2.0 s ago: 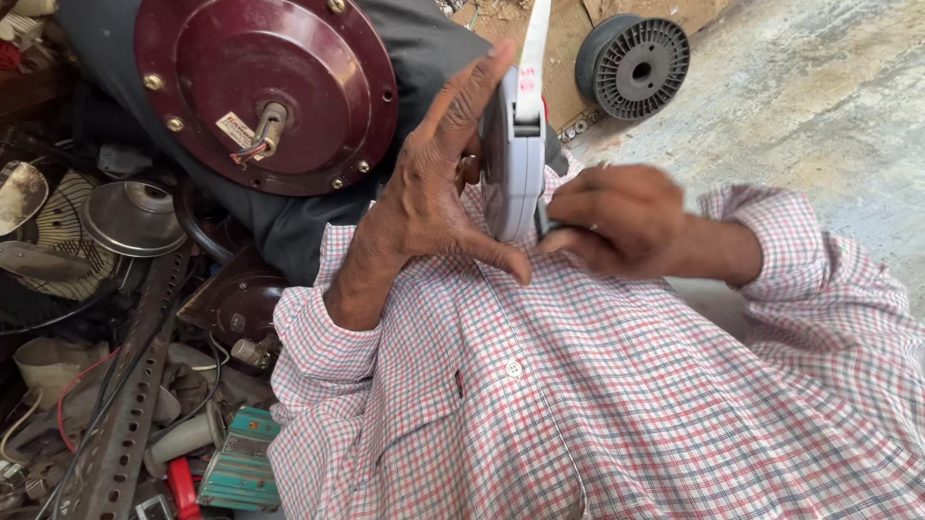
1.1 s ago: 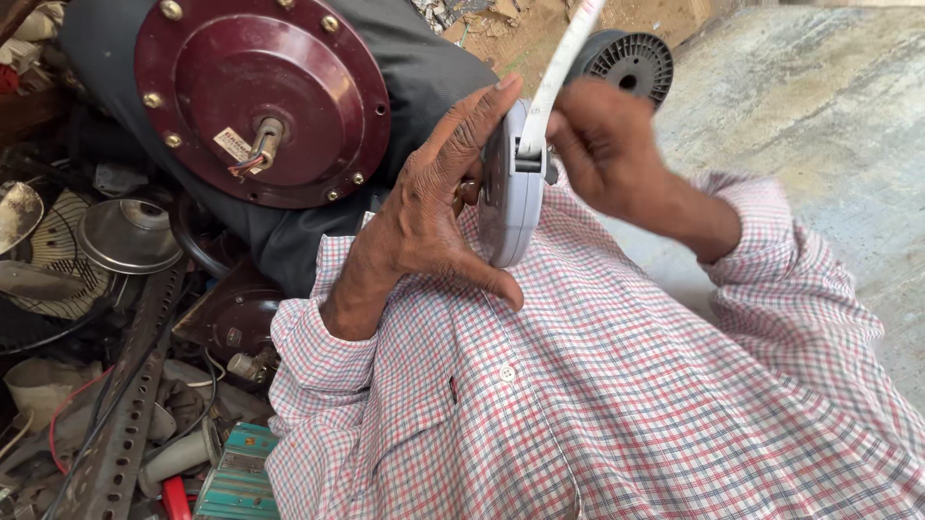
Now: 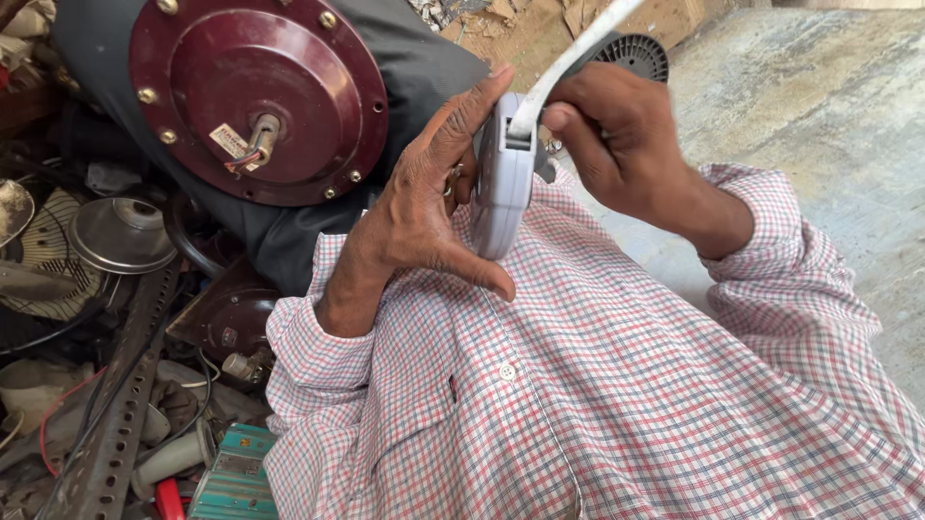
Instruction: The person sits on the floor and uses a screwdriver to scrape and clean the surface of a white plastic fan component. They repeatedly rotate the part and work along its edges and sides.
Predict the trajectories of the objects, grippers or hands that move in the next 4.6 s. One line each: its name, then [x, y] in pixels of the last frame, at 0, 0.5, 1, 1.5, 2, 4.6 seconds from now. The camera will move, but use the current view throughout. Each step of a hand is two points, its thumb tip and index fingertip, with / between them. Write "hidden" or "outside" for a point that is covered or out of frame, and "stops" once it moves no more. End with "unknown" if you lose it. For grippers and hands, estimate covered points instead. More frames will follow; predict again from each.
round grey-white measuring tape reel: [504, 175] [495, 163] [488, 163] [493, 168] [505, 188] [390, 227]
left hand: [495, 309]/[493, 82] [507, 272]/[480, 78] [500, 268]/[480, 78] [492, 288]/[486, 74] [513, 289]/[511, 91] [408, 266]/[362, 185]
right hand: [549, 118]/[558, 118] [512, 243]/[508, 233] [519, 230]/[518, 213] [507, 218]/[517, 185] [508, 220]/[528, 184] unknown

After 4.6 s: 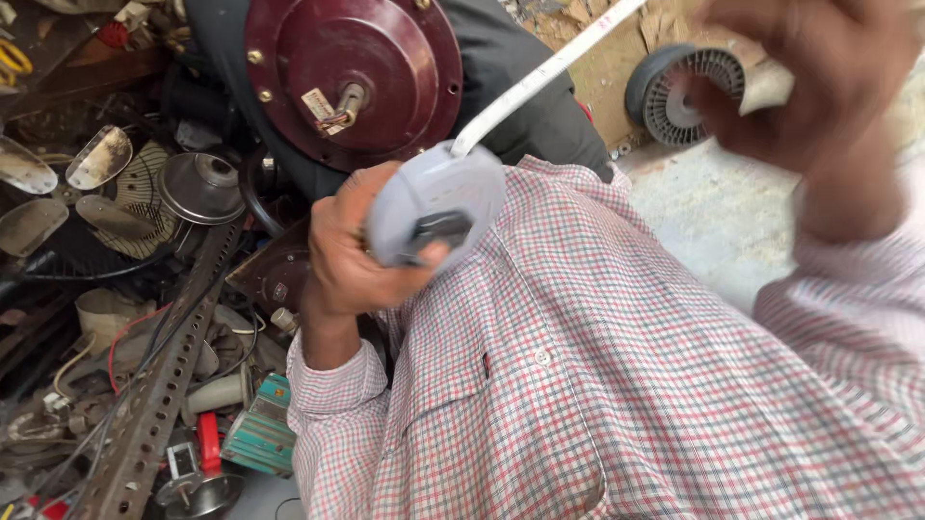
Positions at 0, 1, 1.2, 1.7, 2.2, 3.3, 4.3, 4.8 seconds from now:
round grey-white measuring tape reel: [437, 211] [550, 157] [547, 158] [540, 135] [554, 136] [552, 186] [584, 140] [589, 130]
small yellow-handled screwdriver: hidden hidden hidden hidden [490, 199] hidden [529, 140] [530, 137]
left hand: [447, 249]/[416, 170] [547, 212]/[558, 162] [555, 215]/[533, 141] [537, 222]/[511, 101] [521, 215]/[523, 123] [512, 278]/[563, 106] [557, 203]/[589, 60] [561, 193]/[591, 62]

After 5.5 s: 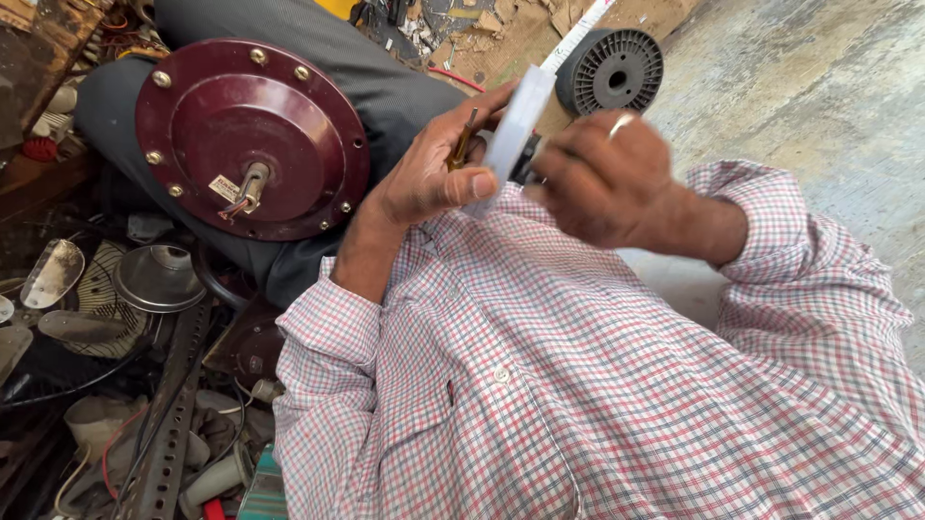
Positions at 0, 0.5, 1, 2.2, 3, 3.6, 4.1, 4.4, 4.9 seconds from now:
round grey-white measuring tape reel: [512, 137] [503, 125] [503, 117] [517, 130] [513, 126] [528, 122] [514, 120] [503, 100] [486, 80]
small yellow-handled screwdriver: [461, 144] [457, 130] [455, 129] [473, 125] [464, 125] [478, 117] [461, 113] [451, 110] [444, 171]
left hand: [483, 187]/[518, 85] [472, 160]/[516, 75] [466, 145]/[516, 74] [491, 155]/[527, 81] [487, 163]/[523, 75] [494, 150]/[543, 73] [475, 142]/[531, 85] [459, 136]/[515, 50] [430, 112]/[497, 46]
right hand: [522, 176]/[540, 155] [552, 109]/[573, 115] [536, 149]/[561, 146] [516, 222]/[524, 206] [535, 154]/[558, 148] [516, 206]/[522, 187] [561, 117]/[576, 105] [504, 188]/[520, 172] [502, 199]/[490, 172]

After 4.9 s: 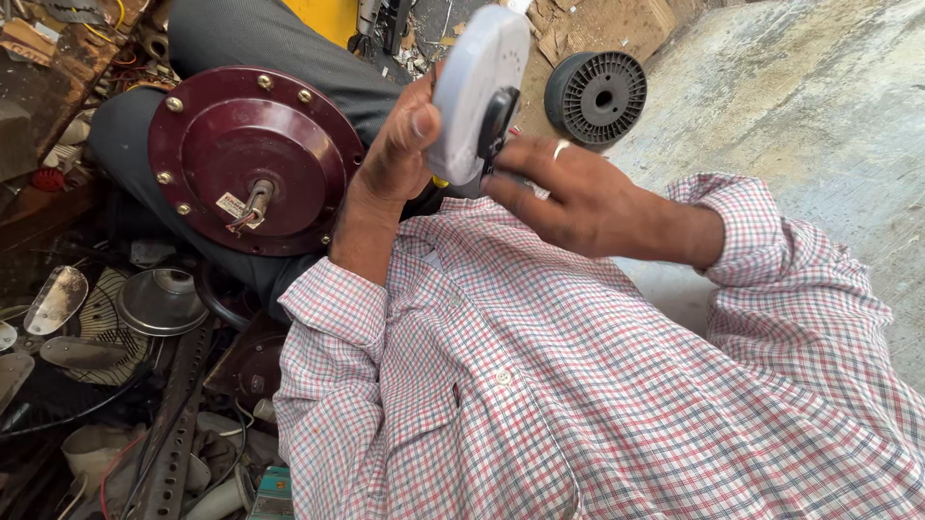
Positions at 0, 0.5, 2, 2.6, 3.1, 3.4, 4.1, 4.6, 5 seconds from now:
round grey-white measuring tape reel: [478, 94] [473, 99] [491, 109] [507, 113] [494, 102] stops
small yellow-handled screwdriver: [439, 181] hidden [442, 128] [455, 121] [442, 115] [444, 109] [451, 109] stops
left hand: [426, 123]/[489, 63] [423, 145]/[482, 60] [453, 153]/[498, 60] [470, 148]/[518, 59] [447, 137]/[497, 54] [452, 134]/[499, 44] [454, 132]/[505, 53] [491, 143]/[487, 31] [472, 134]/[501, 46]
right hand: [495, 207]/[484, 181] [529, 105]/[531, 95] [545, 100]/[550, 91] [496, 213]/[496, 196] [547, 89]/[559, 88] [510, 150]/[517, 147] [517, 149]/[500, 139] [536, 95]/[546, 80] [513, 117]/[544, 62]

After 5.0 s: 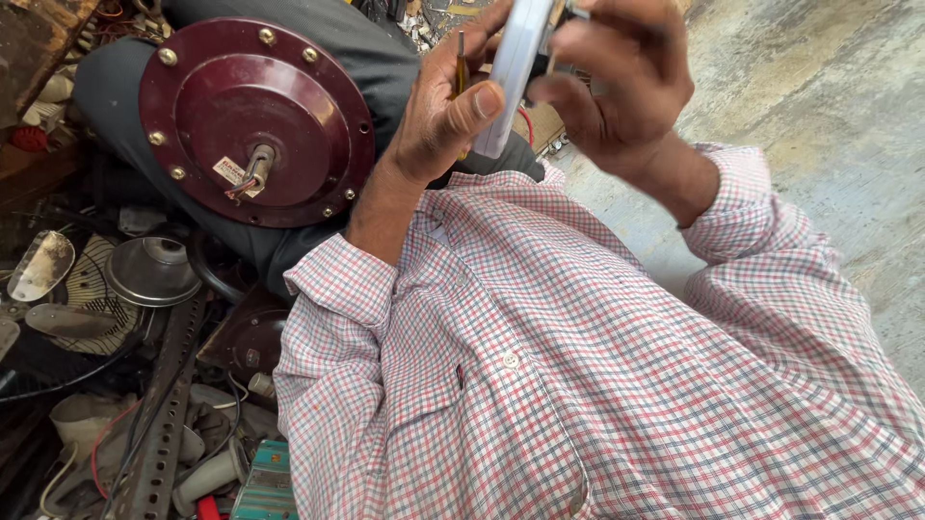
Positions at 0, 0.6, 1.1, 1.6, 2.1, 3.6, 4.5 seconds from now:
round grey-white measuring tape reel: [515, 72] [504, 73] [534, 82] [523, 83] [520, 89] [529, 83] [525, 50]
left hand: [483, 109]/[516, 10] [477, 105]/[509, 10] [507, 124]/[520, 11] [494, 134]/[509, 21] [489, 129]/[521, 35] [517, 142]/[504, 16] [522, 102]/outside
right hand: [527, 91]/[566, 31] [528, 91]/[549, 39] [550, 93]/[566, 56] [540, 116]/[540, 95] [542, 101]/[558, 86] [567, 73]/[548, 82] [551, 76]/[565, 55]

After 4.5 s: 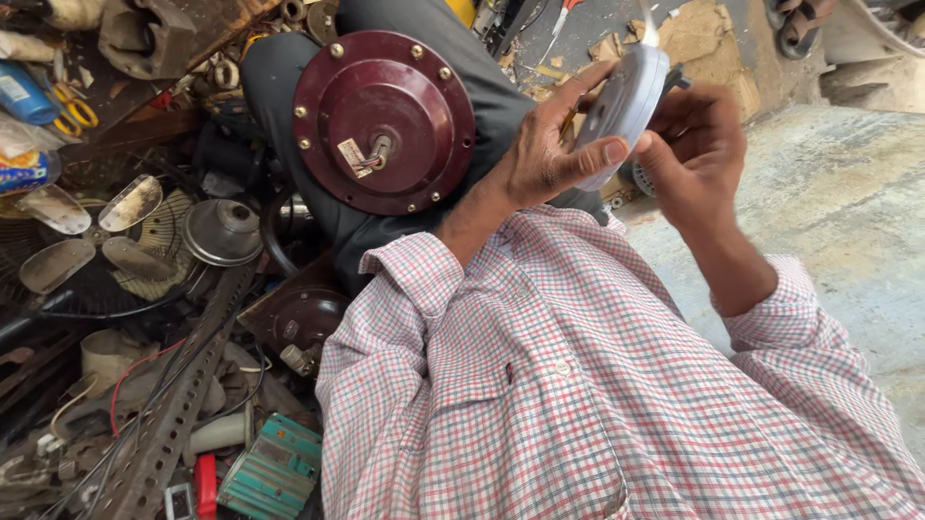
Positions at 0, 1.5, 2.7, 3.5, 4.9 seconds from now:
round grey-white measuring tape reel: [623, 116] [620, 124] [620, 139] [601, 141] [632, 87]
left hand: [616, 156]/[608, 62] [619, 177]/[609, 61] [612, 206]/[612, 79] [642, 223]/[597, 62] outside
right hand: [641, 142]/[655, 128] [647, 134]/[644, 111] [656, 133]/[640, 106] [635, 151]/[594, 135] [674, 97]/[634, 73]

